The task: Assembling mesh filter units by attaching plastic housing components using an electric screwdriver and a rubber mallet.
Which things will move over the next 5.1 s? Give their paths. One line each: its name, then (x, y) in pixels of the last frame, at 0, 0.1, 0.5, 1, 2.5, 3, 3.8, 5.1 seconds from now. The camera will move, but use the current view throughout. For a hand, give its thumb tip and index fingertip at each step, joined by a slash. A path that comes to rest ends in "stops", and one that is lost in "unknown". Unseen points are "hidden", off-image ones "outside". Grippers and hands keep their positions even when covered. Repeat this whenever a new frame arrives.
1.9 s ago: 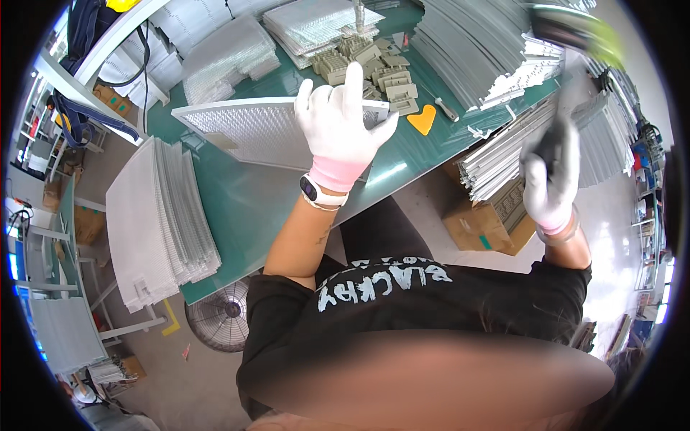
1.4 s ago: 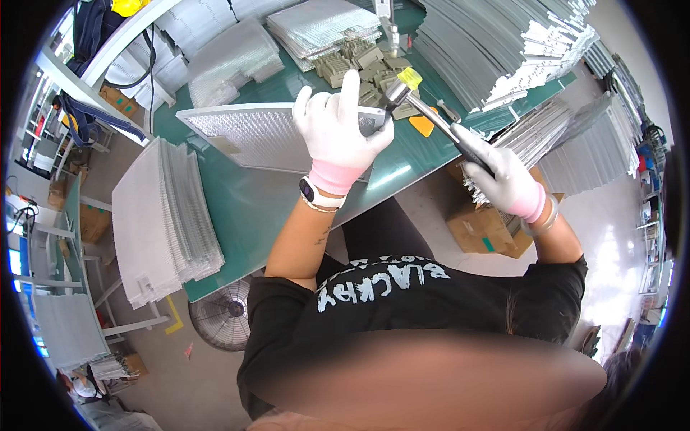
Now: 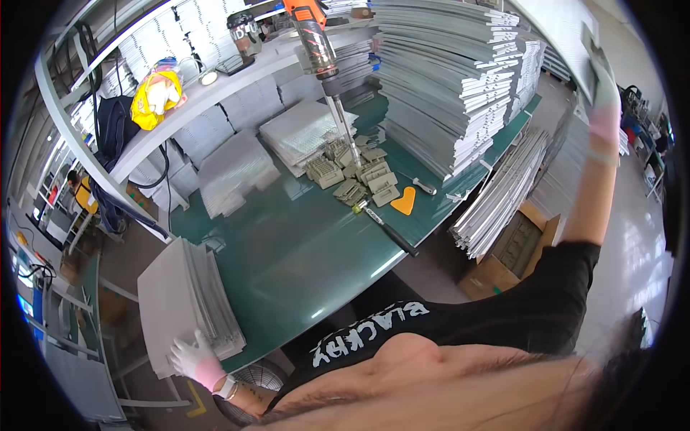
framed mesh filter panel: (561, 30) (544, 15) (455, 4) hidden hidden hidden hidden hidden
fine gray notched mesh sheet: (167, 307) (167, 307) (167, 307) (165, 308) (272, 246) stops
translucent notched mesh sheet: hidden hidden hidden hidden (230, 168) (230, 168) (211, 145) (297, 258)
translucent notched mesh sheet: hidden hidden hidden hidden (229, 167) (229, 167) (211, 143) (295, 256)
left hand: (196, 335)/(175, 340) (194, 336)/(176, 343) (195, 345)/(178, 354) (166, 346)/(147, 343) (213, 191)/(204, 193) (195, 181)/(192, 182) (185, 184)/(170, 172) (286, 303)/(260, 288)
right hand: (594, 57)/(590, 46) (561, 35)/(564, 21) outside/(489, 0) (473, 65)/(470, 51) (333, 268)/(316, 254) (334, 267)/(318, 254) (334, 266)/(319, 253) (357, 266)/(354, 240)

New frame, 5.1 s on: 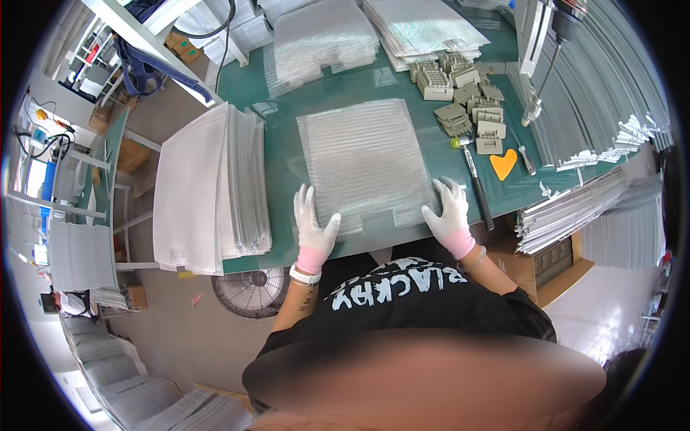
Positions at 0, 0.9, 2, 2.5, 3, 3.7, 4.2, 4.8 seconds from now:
translucent notched mesh sheet: (364, 165) (371, 177) (355, 182) (376, 176) (373, 177) (382, 160) (398, 167) (403, 172)
translucent notched mesh sheet: (364, 163) (384, 174) (410, 165) (186, 198) (202, 191) stops
left hand: (333, 213)/(310, 188) (312, 213)/(299, 195) (321, 226)/(311, 207) (357, 222)/(343, 196) (340, 213)/(322, 190) (346, 221)/(324, 199) (358, 234)/(341, 209) (358, 233)/(343, 210)
right hand: (428, 207)/(439, 178) (449, 191)/(440, 167) (455, 179)/(448, 149) (234, 226)/(235, 179) (431, 186)/(445, 154) (443, 209)/(451, 174) (450, 220)/(456, 190) (444, 221)/(449, 192)

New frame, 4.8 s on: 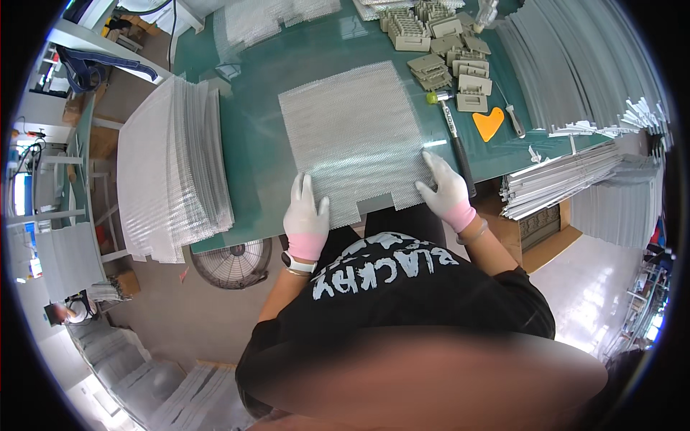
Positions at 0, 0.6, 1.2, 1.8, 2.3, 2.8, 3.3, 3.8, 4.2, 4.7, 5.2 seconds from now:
translucent notched mesh sheet: (354, 140) (339, 126) (339, 126) (339, 126) hidden hidden hidden hidden hidden hidden hidden
shiny silver notched mesh sheet: outside outside outside (316, 65) (337, 110) (339, 119) (344, 121) (344, 146) (338, 144) (347, 158) (342, 158)
beige plastic latch housing: hidden hidden hidden hidden hidden hidden hidden (426, 57) (389, 152) (377, 226) (372, 232)
left hand: (325, 199)/(307, 175) (307, 180)/(298, 156) (300, 182)/(278, 156) (301, 153)/(290, 131) (318, 177)/(286, 148) (321, 178)/(293, 152) (317, 169)/(290, 136) (358, 241)/(357, 225) (341, 214)/(353, 215) (356, 231)/(363, 234) (358, 228)/(368, 230)
right hand: (421, 184)/(427, 152) (419, 136)/(414, 118) outside (374, 187)/(408, 125) (408, 151)/(429, 102) (402, 150)/(411, 121) (406, 127)/(414, 120) (413, 63)/(428, 48) (404, 152)/(398, 147) (384, 221)/(378, 220) (397, 207)/(390, 215)

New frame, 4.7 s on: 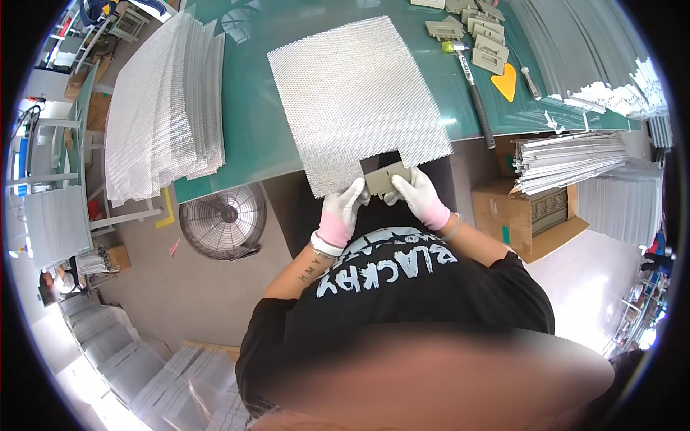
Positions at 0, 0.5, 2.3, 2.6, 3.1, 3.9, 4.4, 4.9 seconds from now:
shiny silver notched mesh sheet: (356, 102) (351, 103) (362, 75) (350, 66) (350, 66) (350, 66) (347, 87) (317, 42)
beige plastic latch housing: (386, 179) (380, 185) (350, 118) (350, 118) (350, 118) (350, 118) (337, 147) (318, 88)
bendable aluminum frame strip: hidden hidden hidden hidden (498, 173) (450, 247) (432, 229) (428, 220)
left hand: (362, 184)/(369, 189) (364, 181)/(375, 186) (369, 117)/(380, 92) (409, 196)/(425, 182) (452, 191)/(464, 177) (290, 194)/(320, 192) (390, 166)/(396, 155) (371, 72)/(381, 70)
right hand: (393, 176)/(386, 176) (408, 161)/(400, 169) (427, 168)/(428, 162) (524, 150)/(524, 148) (397, 224)/(406, 218) (545, 68)/(528, 73) (409, 138)/(409, 114) (411, 123)/(405, 97)

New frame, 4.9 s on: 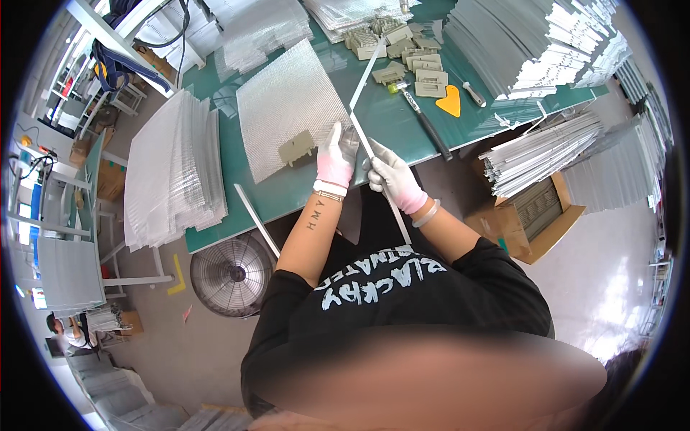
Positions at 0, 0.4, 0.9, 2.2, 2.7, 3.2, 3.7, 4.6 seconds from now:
shiny silver notched mesh sheet: (291, 110) (292, 114) (302, 116) (323, 79) (335, 70) (337, 61) (322, 65) (299, 10)
beige plastic latch housing: (296, 148) (304, 152) (320, 157) (360, 162) (379, 155) (385, 152) (370, 173) (327, 98)
bendable aluminum frame strip: (408, 239) (417, 239) (434, 236) (424, 248) (417, 241) (414, 236) (413, 241) (399, 137)
left hand: (335, 125)/(342, 123) (345, 129)/(349, 125) (281, 187)/(281, 176) (289, 198)/(246, 171) (315, 214)/(267, 201) (324, 216)/(271, 205) (277, 221)/(261, 203) (268, 120)/(261, 108)
right hand: (372, 159)/(366, 140) (369, 151)/(367, 132) (365, 131)/(357, 125) (420, 141)/(410, 117) (434, 138)/(430, 108) (433, 134)/(423, 106) (436, 148)/(433, 108) (392, 79)/(389, 62)

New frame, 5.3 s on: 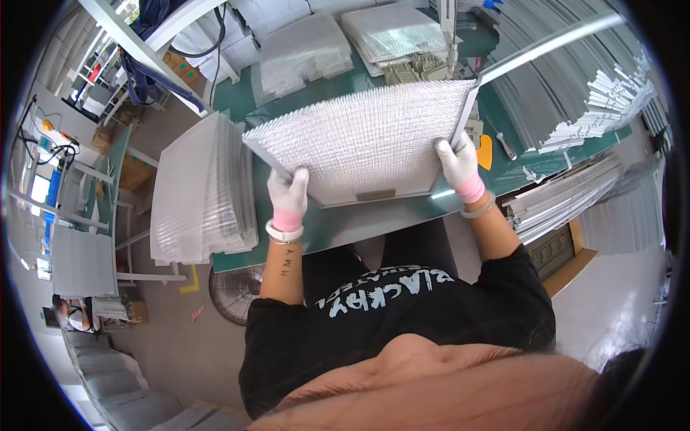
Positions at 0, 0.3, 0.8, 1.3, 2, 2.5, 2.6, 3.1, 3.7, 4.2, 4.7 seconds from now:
shiny silver notched mesh sheet: (367, 142) (365, 148) (379, 204) (378, 183) (402, 262) (396, 261) (393, 249) (371, 162) (398, 250) (390, 234) (350, 147)
bendable aluminum frame strip: (429, 193) (426, 189) (439, 182) (427, 184) (424, 179) (426, 181) (425, 179) (416, 166) (417, 173) (412, 172) (412, 177)
left hand: (299, 166)/(293, 153) (288, 164)/(281, 150) (331, 221)/(320, 203) (342, 219)/(330, 206) (314, 226)/(325, 218) (399, 203)/(404, 194) (375, 197)/(390, 195) (281, 200)/(270, 183) (338, 281)/(354, 262) (332, 253)/(338, 231) (270, 151)/(262, 144)
right hand: (438, 139)/(436, 123) (458, 123)/(450, 110) (491, 164)/(480, 159) (481, 127)/(474, 127) (522, 262)/(492, 246) (515, 252)/(489, 237) (497, 231)/(485, 219) (457, 108)/(450, 109) (510, 230)/(487, 221) (495, 184)/(481, 187) (437, 95)/(496, 42)

